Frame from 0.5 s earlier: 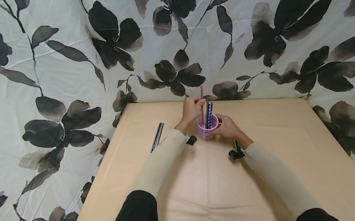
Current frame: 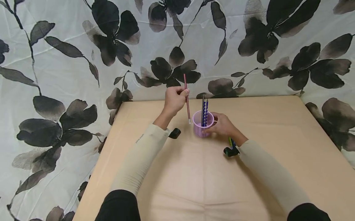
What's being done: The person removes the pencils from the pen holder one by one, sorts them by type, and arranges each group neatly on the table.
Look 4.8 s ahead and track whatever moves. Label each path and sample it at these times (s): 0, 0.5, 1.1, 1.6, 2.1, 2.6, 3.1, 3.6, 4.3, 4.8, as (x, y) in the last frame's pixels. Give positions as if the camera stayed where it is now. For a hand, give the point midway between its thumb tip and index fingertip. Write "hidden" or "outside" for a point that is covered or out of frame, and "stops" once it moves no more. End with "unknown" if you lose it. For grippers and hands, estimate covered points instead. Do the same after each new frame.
red striped pencil: (187, 99) (172, 109) (164, 116) (158, 122) (154, 125) (156, 128) (156, 130) (156, 132) (155, 133) (155, 137)
left hand: (189, 91) (173, 101) (165, 109) (160, 115) (157, 118) (158, 120) (158, 123) (157, 125) (156, 127) (155, 130)

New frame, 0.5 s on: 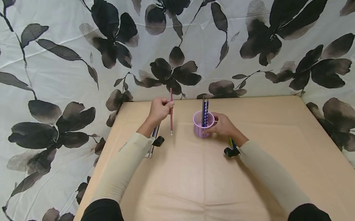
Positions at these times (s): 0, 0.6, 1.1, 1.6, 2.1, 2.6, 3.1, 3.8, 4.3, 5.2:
red striped pencil: (171, 112) (163, 119) (158, 124) (153, 127) (155, 130) (155, 132) (155, 134) (154, 135) (154, 140) (154, 140)
left hand: (173, 103) (165, 111) (159, 117) (156, 120) (157, 122) (157, 125) (156, 127) (156, 129) (154, 132) (176, 125)

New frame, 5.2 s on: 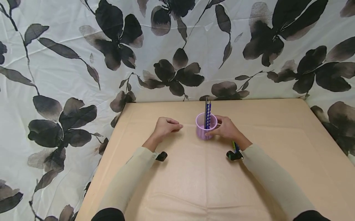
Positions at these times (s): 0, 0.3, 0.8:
left hand: (180, 126) (194, 123) (203, 122)

